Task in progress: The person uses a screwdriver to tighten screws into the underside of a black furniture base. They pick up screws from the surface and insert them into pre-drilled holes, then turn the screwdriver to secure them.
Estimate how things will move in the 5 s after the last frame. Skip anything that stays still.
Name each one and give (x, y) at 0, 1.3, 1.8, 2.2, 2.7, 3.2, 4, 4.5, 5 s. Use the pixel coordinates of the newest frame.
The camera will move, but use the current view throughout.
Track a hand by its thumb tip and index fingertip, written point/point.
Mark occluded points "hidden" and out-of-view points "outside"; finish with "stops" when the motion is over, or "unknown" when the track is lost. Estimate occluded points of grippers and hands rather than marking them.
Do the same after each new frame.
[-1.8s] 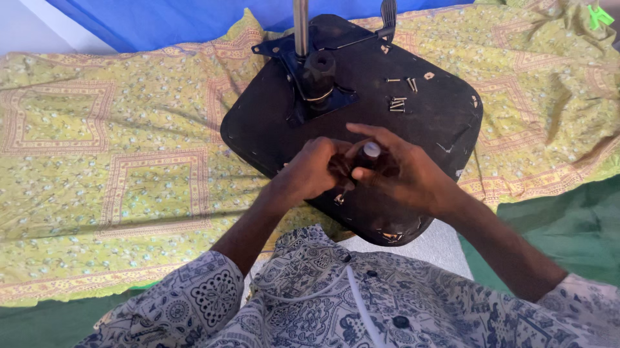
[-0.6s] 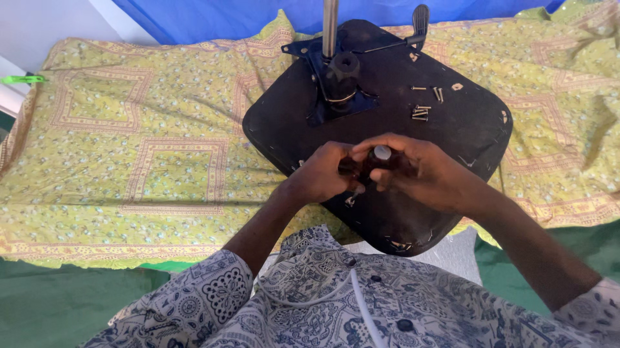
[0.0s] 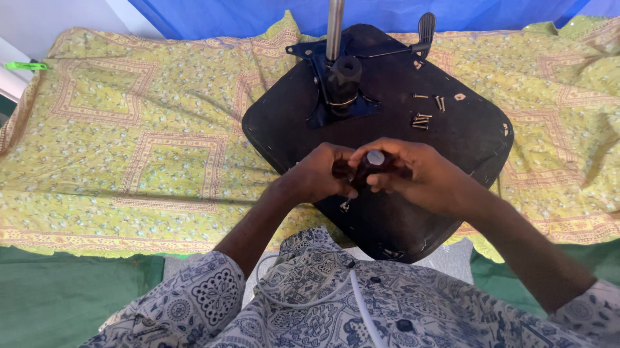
left hand: (356, 198)/(366, 172) (359, 200)/(367, 172) (361, 204)/(369, 174) (360, 200)/(366, 177) (356, 196)/(360, 177) (358, 194)/(363, 179) (361, 195)/(361, 173) (368, 193)/(357, 176) (371, 196)/(363, 180)
right hand: (368, 184)/(357, 164) (359, 182)/(363, 154) (362, 182)/(366, 156) (364, 183)/(356, 161) (361, 177)/(353, 151) (364, 181)/(354, 154) (363, 183)/(372, 155) (364, 181)/(373, 150) (365, 181)/(368, 154)

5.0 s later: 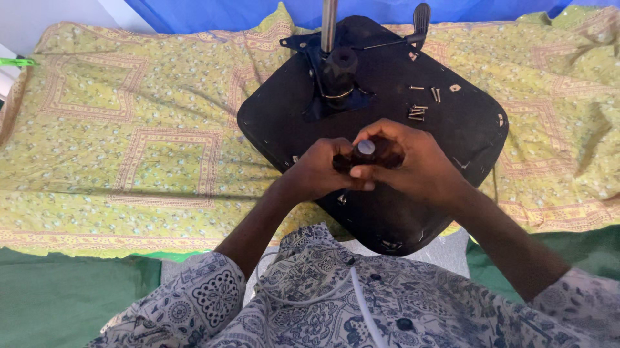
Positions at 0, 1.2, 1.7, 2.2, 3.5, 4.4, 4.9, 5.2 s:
left hand: (368, 188)/(360, 172) (360, 184)/(352, 169) (362, 176)/(357, 164) (365, 184)/(360, 161) (366, 179)/(373, 153) (364, 178)/(371, 147) (363, 179)/(368, 153) (368, 185)/(368, 156)
right hand: (362, 173)/(364, 146) (356, 176)/(355, 141) (360, 173)/(361, 135) (357, 167)/(368, 143) (366, 164)/(353, 141) (363, 169)/(354, 137) (367, 169)/(358, 138) (362, 169)/(362, 142)

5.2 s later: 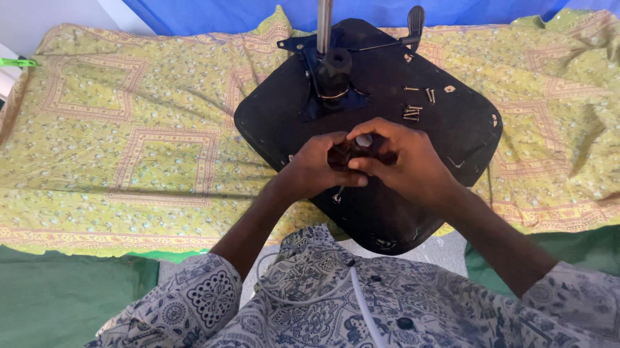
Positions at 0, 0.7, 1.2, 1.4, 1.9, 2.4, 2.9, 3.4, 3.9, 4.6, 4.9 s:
left hand: (361, 183)/(361, 154) (360, 175)/(356, 162) (358, 175)/(363, 160) (358, 181)/(354, 160) (360, 180)/(356, 163) (358, 177)/(357, 159) (356, 179)/(359, 156) (354, 182)/(361, 151) (355, 180)/(357, 146) (352, 177)/(352, 142) (357, 184)/(356, 137)

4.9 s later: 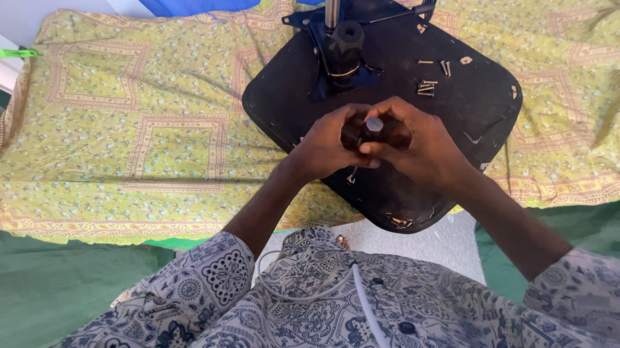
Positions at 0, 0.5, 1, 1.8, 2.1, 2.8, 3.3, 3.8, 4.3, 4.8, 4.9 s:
left hand: (374, 164)/(372, 115) (369, 163)/(371, 115) (375, 158)/(382, 124) (373, 163)/(372, 129) (369, 166)/(372, 134) (373, 166)/(379, 135) (377, 163)/(379, 132) (386, 164)/(385, 125) (380, 162)/(374, 129) stops
right hand: (367, 150)/(374, 120) (375, 147)/(366, 124) (374, 153)/(362, 128) (367, 153)/(375, 123) (370, 148)/(363, 120) (359, 149)/(375, 123) (369, 149)/(381, 122) (375, 150)/(385, 123) (379, 144)/(374, 119) (375, 157)/(362, 133) (378, 157)/(366, 138)

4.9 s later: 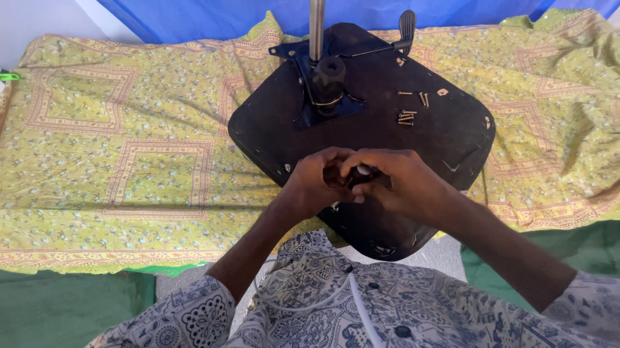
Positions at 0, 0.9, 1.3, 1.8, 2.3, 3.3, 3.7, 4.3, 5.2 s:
red-handled screwdriver: (355, 180) (351, 180) (352, 178) (352, 185) (353, 181) (351, 178) (357, 178) (364, 179) (367, 175)
metal screw: hidden hidden hidden hidden hidden (420, 140) (414, 160) (398, 240) (383, 252)
left hand: (361, 200)/(356, 157) (347, 197)/(351, 160) (353, 195)/(360, 158) (354, 205)/(359, 168) (354, 203)/(361, 167) (355, 198)/(335, 189) (360, 200)/(358, 179) (366, 200)/(365, 176) (378, 190)/(376, 179)
right hand: (358, 191)/(346, 172) (353, 190)/(342, 172) (351, 187)/(346, 172) (363, 194)/(342, 176) (368, 176)/(357, 157) (421, 141)/(423, 135) (420, 164)/(426, 159) (404, 242)/(400, 234) (385, 254)/(391, 249)

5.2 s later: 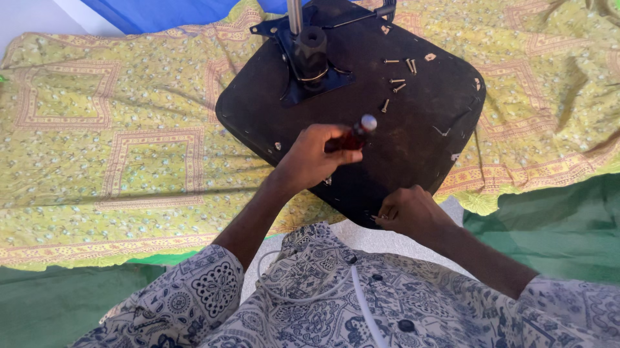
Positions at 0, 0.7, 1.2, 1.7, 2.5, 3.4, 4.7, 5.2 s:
red-handled screwdriver: (353, 142) (248, 176) (253, 165) (251, 154) (339, 143) (422, 156) (417, 179) (410, 184)
left hand: (364, 156)/(362, 146) (274, 154)/(257, 169) (277, 145)/(263, 155) (275, 138)/(260, 143) (354, 145)/(336, 143) (358, 216)/(362, 200) (372, 220)/(369, 210) (387, 200)/(399, 181)
right hand: (379, 222)/(385, 217) (400, 220)/(442, 187) (409, 193)/(420, 175) (402, 189)/(420, 170) (393, 182)/(409, 158) (412, 171)/(422, 150) (399, 197)/(408, 175) (389, 199)/(406, 187)

